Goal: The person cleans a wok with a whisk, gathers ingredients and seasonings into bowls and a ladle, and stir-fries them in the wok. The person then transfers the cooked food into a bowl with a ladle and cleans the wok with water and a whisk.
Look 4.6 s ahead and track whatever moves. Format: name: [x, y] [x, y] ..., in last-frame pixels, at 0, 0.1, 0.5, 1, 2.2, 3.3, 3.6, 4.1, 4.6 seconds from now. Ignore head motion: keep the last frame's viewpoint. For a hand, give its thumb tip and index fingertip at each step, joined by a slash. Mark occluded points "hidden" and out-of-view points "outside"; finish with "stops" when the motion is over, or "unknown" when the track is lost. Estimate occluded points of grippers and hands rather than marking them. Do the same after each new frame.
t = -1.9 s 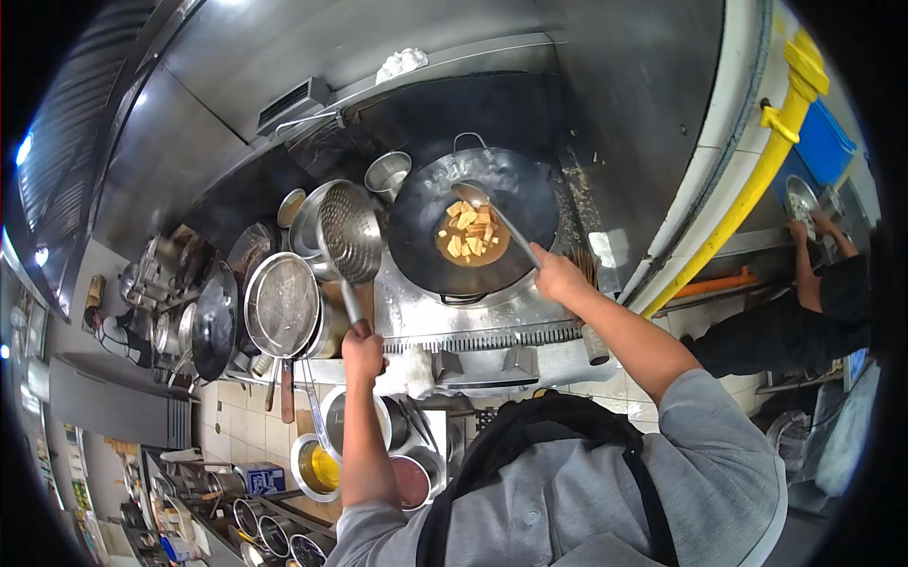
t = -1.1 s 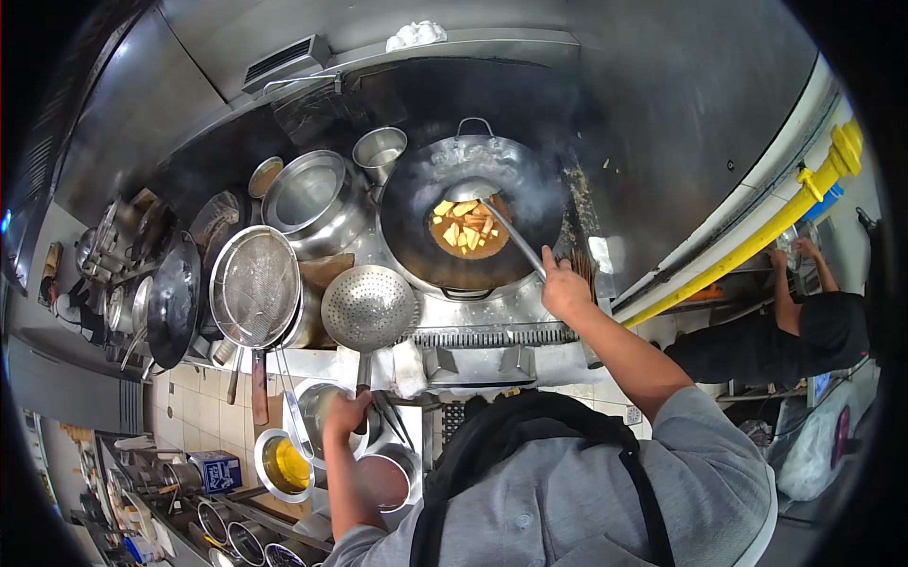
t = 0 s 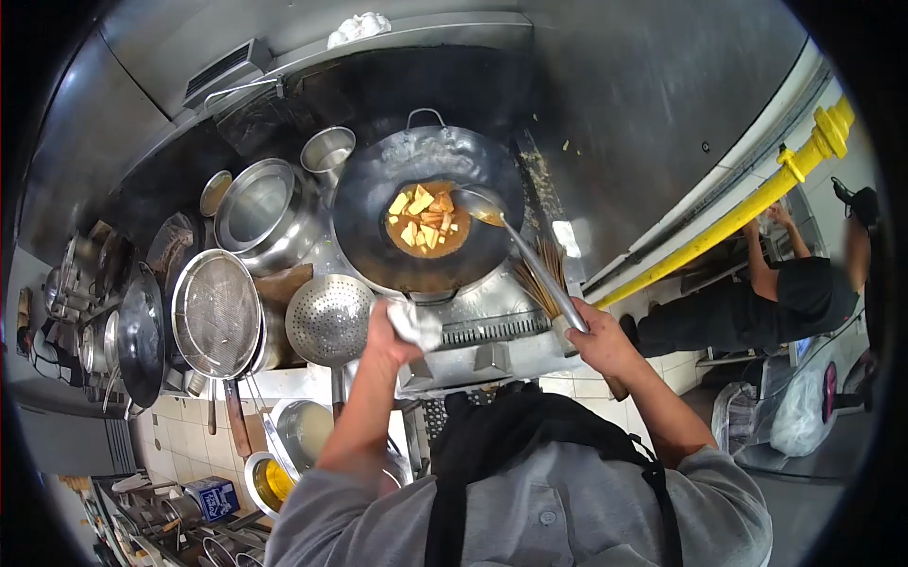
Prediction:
black wok: [427, 208] [427, 210] [435, 218] [427, 233] [432, 228] [439, 321] stops
long steel ladle with wooden grip: [525, 252] [515, 257] [494, 264] [515, 296] [507, 279] [346, 528] [300, 552] [303, 534] outside
white cloth: [414, 325] [435, 304] [458, 318] [464, 327] [467, 335] [430, 558] outside outside outside
left hand: [399, 292]/[419, 294] [429, 279]/[437, 285] [450, 295]/[464, 299] [454, 294]/[468, 298] [455, 311]/[472, 317] [422, 546]/[436, 529] outside outside outside
right hand: [569, 329]/[566, 299] [572, 334]/[567, 300] [564, 317]/[553, 280] [603, 346]/[586, 308] [592, 340]/[577, 302] [492, 564]/[460, 538] [351, 561]/[345, 553] [333, 543]/[329, 529] outside

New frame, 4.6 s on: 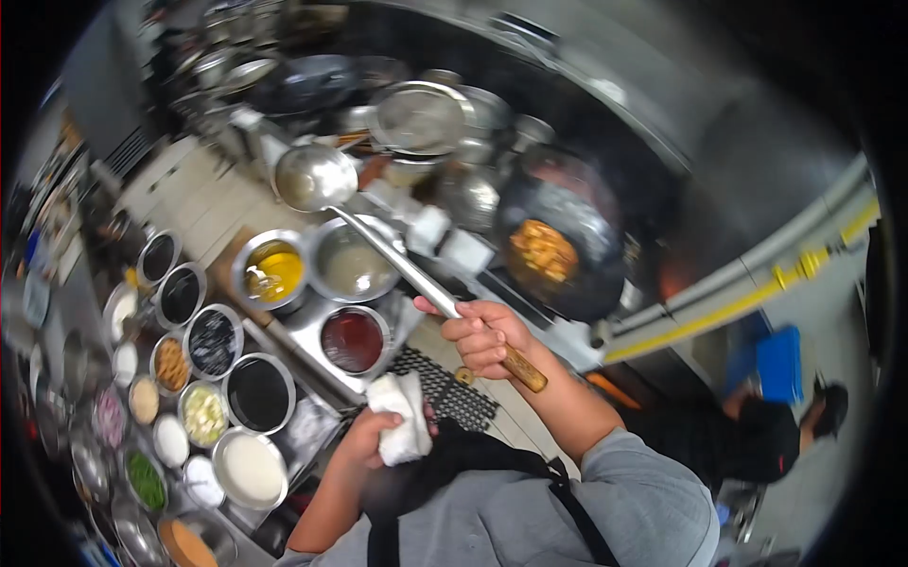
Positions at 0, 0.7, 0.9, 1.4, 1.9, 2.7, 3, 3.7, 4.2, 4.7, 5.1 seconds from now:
black wok: [559, 248] [559, 248] [559, 248] [563, 226] [578, 198] [590, 208] [585, 222] [581, 490] outside outside outside
long steel ladle with wooden grip: [383, 251] [620, 264] [604, 231] [535, 135] [596, 225] [611, 227] [599, 255] [598, 554] outside outside outside
white cloth: [402, 417] [494, 373] [508, 357] [549, 302] [556, 238] [553, 260] [532, 259] [525, 460] [550, 532] [550, 533] [550, 516]
left hand: [400, 419]/[423, 400] [504, 354]/[510, 361] [507, 333]/[520, 343] [554, 280]/[562, 287] [564, 229]/[569, 231] [562, 249]/[559, 254] [545, 253]/[544, 257] [540, 465]/[533, 473] [552, 545]/[546, 546] [554, 547]/[546, 548] [554, 530]/[544, 530]
right hand: [462, 303]/[425, 303] [623, 316]/[621, 306] [622, 277]/[611, 267] [551, 190]/[547, 179] [622, 277]/[621, 263] [614, 251]/[615, 255] [611, 302]/[598, 296] outside outside outside outside

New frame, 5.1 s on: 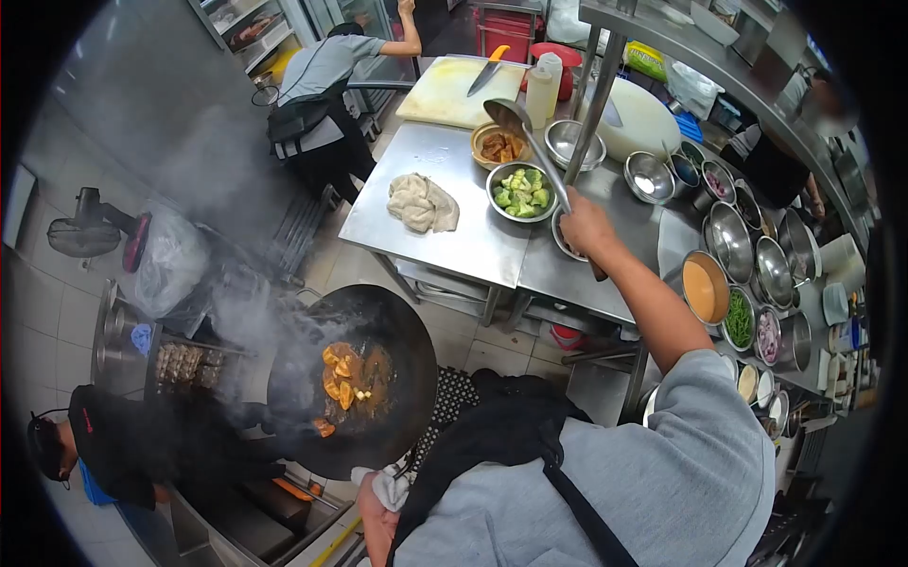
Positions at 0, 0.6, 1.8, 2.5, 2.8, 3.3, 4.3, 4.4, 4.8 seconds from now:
long steel ladle with wooden grip: [539, 156] [388, 320] [386, 373] [544, 166] [549, 150] [396, 321] [363, 384] [373, 353] [379, 386]
white cloth: [389, 486] [387, 473] [386, 474] [384, 476] [381, 479] [387, 465] [385, 469] [383, 471] [381, 451]
left hand: [376, 467]/[386, 464] [378, 458]/[383, 457] [372, 456]/[381, 455] [370, 456]/[379, 459] [370, 458]/[379, 461] [376, 451]/[384, 450] [375, 451]/[378, 455] [373, 453]/[375, 456] [368, 435]/[375, 437]
right hand: [569, 215]/[567, 196] [454, 347]/[445, 335] [463, 384]/[448, 379] [567, 219]/[565, 198] [571, 209]/[570, 192] [458, 347]/[449, 330] [421, 377]/[418, 380] [421, 354]/[418, 351] [433, 387]/[426, 384]

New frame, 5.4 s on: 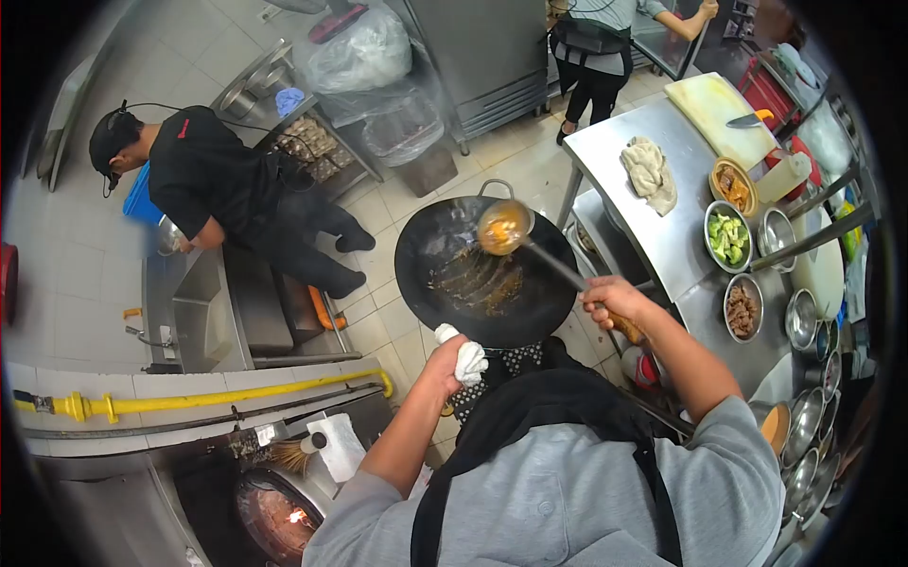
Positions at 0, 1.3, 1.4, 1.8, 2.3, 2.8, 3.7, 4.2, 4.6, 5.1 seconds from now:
black wok: [485, 272] [477, 263] [481, 269] [496, 279] [480, 280] [470, 295] [465, 294] [458, 300] [407, 357] [314, 511]
long steel ladle with wooden grip: [546, 258] [516, 284] [506, 304] [634, 282] [774, 234] [769, 229] [770, 236] [763, 240] [472, 292] [325, 483]
white cloth: [468, 360] [471, 337] [476, 337] [470, 355] [458, 354] [452, 363] [441, 356] [437, 365] [425, 455] [411, 564]
left hand: [470, 337]/[472, 342] [469, 312]/[477, 321] [473, 315]/[482, 324] [473, 328]/[472, 339] [465, 331]/[460, 341] [462, 342]/[458, 356] [447, 333]/[442, 346] [439, 343]/[438, 350] [407, 433]/[418, 438] [388, 561]/[394, 550]
right hand: [585, 297]/[581, 292] [566, 315]/[561, 312] [567, 332]/[563, 328] [695, 377]/[677, 362] [761, 294]/[764, 281] [754, 304]/[768, 279] [754, 306]/[767, 279] [743, 323]/[742, 311] [594, 349]/[580, 334] [393, 445]/[380, 441]

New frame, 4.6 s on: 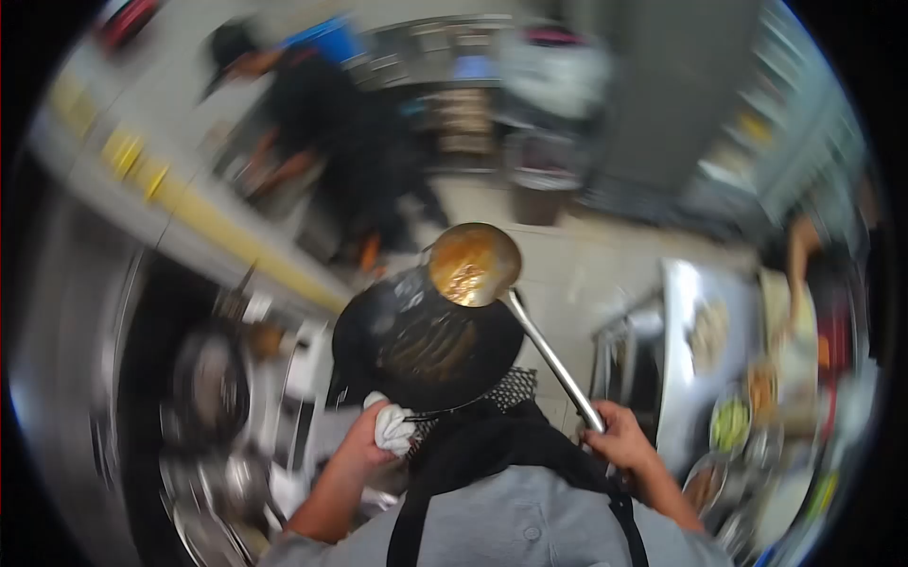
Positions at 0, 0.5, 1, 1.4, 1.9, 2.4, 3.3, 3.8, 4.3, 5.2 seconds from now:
black wok: [428, 340] [257, 402] [216, 394] stops
long steel ladle with wooden grip: [525, 326] [300, 380] [147, 424] [162, 436] [152, 438] [164, 474] [173, 410] [179, 493] [160, 432] [169, 475]
white cloth: [392, 427] [315, 501] [249, 426] [244, 423] [273, 467] [286, 482] stops
left hand: [390, 400]/[397, 410] [286, 489]/[298, 485] [232, 427]/[237, 422] [225, 424]/[233, 419] [266, 465]/[267, 481] [276, 474]/[281, 482] [337, 477]/[337, 477] [265, 497]/[256, 492] [222, 405]/[213, 409] [229, 462]/[223, 465]
right hand: [585, 436]/[583, 417] [374, 401]/[365, 389] [161, 418]/[163, 416] [157, 432]/[156, 430] [164, 426]/[163, 423] [162, 458]/[166, 461] [193, 382]/[186, 383] [180, 482]/[181, 482] [155, 405]/[162, 416] [177, 465]/[177, 464]

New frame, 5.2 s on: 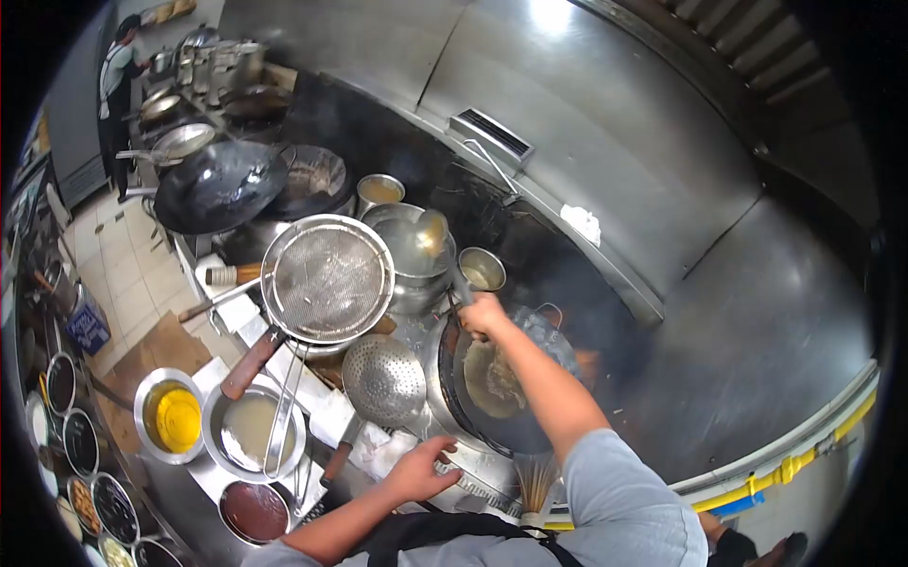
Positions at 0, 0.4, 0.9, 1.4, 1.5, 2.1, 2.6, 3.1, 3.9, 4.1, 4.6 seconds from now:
long steel ladle with wooden grip: [453, 272] [464, 292] [550, 433] [496, 408] [496, 402] [517, 388] [522, 399] [538, 392] [543, 423] [545, 418] [501, 410]
bamboo wok whisk: [535, 490] [535, 490] [535, 490] [539, 488] [545, 492] [524, 385] [515, 394] [521, 406] [560, 348] [533, 394] [546, 383]
left hand: [463, 474]/[456, 444] [444, 476]/[440, 455] [504, 493]/[511, 460] [454, 400]/[445, 378] [426, 383]/[429, 366] [491, 348]/[484, 363] [499, 377]/[492, 391] [533, 385]/[521, 389] [472, 456]/[482, 446] [483, 442]/[483, 452] [408, 434]/[395, 427]
right hand: [464, 306]/[465, 307] [494, 322]/[484, 323] [549, 467]/[551, 472] [528, 516]/[547, 518] [534, 522]/[541, 525] [560, 414]/[559, 410] [556, 415]/[551, 410] [562, 416]/[562, 407] [581, 378]/[581, 372] [553, 421]/[553, 414] [564, 410]/[566, 404]

